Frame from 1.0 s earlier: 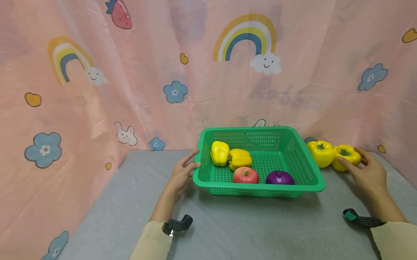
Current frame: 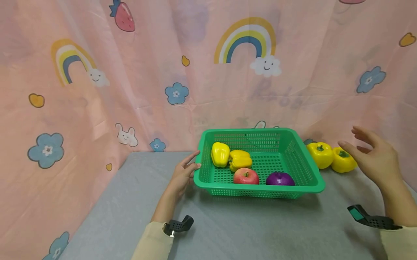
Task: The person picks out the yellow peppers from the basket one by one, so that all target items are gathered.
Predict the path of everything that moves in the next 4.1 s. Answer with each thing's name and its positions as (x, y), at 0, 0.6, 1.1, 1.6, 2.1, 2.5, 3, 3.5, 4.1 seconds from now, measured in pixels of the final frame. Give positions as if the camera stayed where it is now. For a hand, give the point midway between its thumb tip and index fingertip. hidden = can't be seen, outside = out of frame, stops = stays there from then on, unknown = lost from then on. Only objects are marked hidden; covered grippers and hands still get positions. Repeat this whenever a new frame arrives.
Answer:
right hand: (351, 133) (332, 136) (315, 140) (294, 138) (264, 140) (248, 144) (236, 149) (234, 153) (238, 155)

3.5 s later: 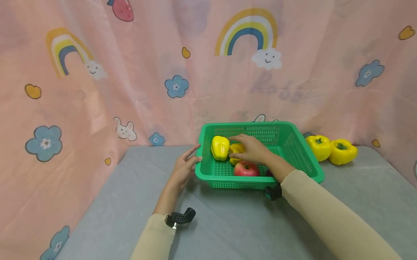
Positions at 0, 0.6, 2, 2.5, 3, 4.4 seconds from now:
yellow bell pepper: (239, 154) (239, 153) (249, 149) (250, 141) (272, 136) (346, 144)
right hand: (235, 147) (238, 149) (250, 144) (253, 134) (277, 128) (352, 137)

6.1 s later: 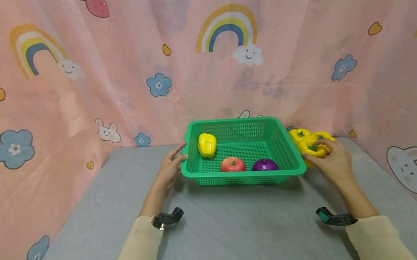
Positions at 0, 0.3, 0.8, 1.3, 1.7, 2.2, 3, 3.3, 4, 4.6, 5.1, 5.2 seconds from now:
right hand: (314, 149) (312, 152) (313, 155) (312, 155) (314, 147) (315, 140) (244, 124) (231, 120) (216, 126) (210, 132) (209, 137) (209, 137)

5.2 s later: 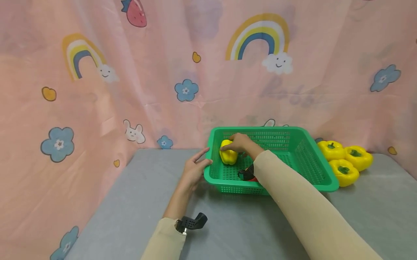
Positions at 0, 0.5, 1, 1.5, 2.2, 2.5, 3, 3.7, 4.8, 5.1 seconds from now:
yellow bell pepper: (229, 152) (231, 147) (246, 135) (269, 127) (322, 130) (347, 139) (393, 146) (400, 153) (377, 176) (376, 177)
right hand: (232, 143) (233, 139) (248, 127) (274, 121) (332, 130) (358, 139) (406, 145) (416, 152) (385, 173) (385, 174)

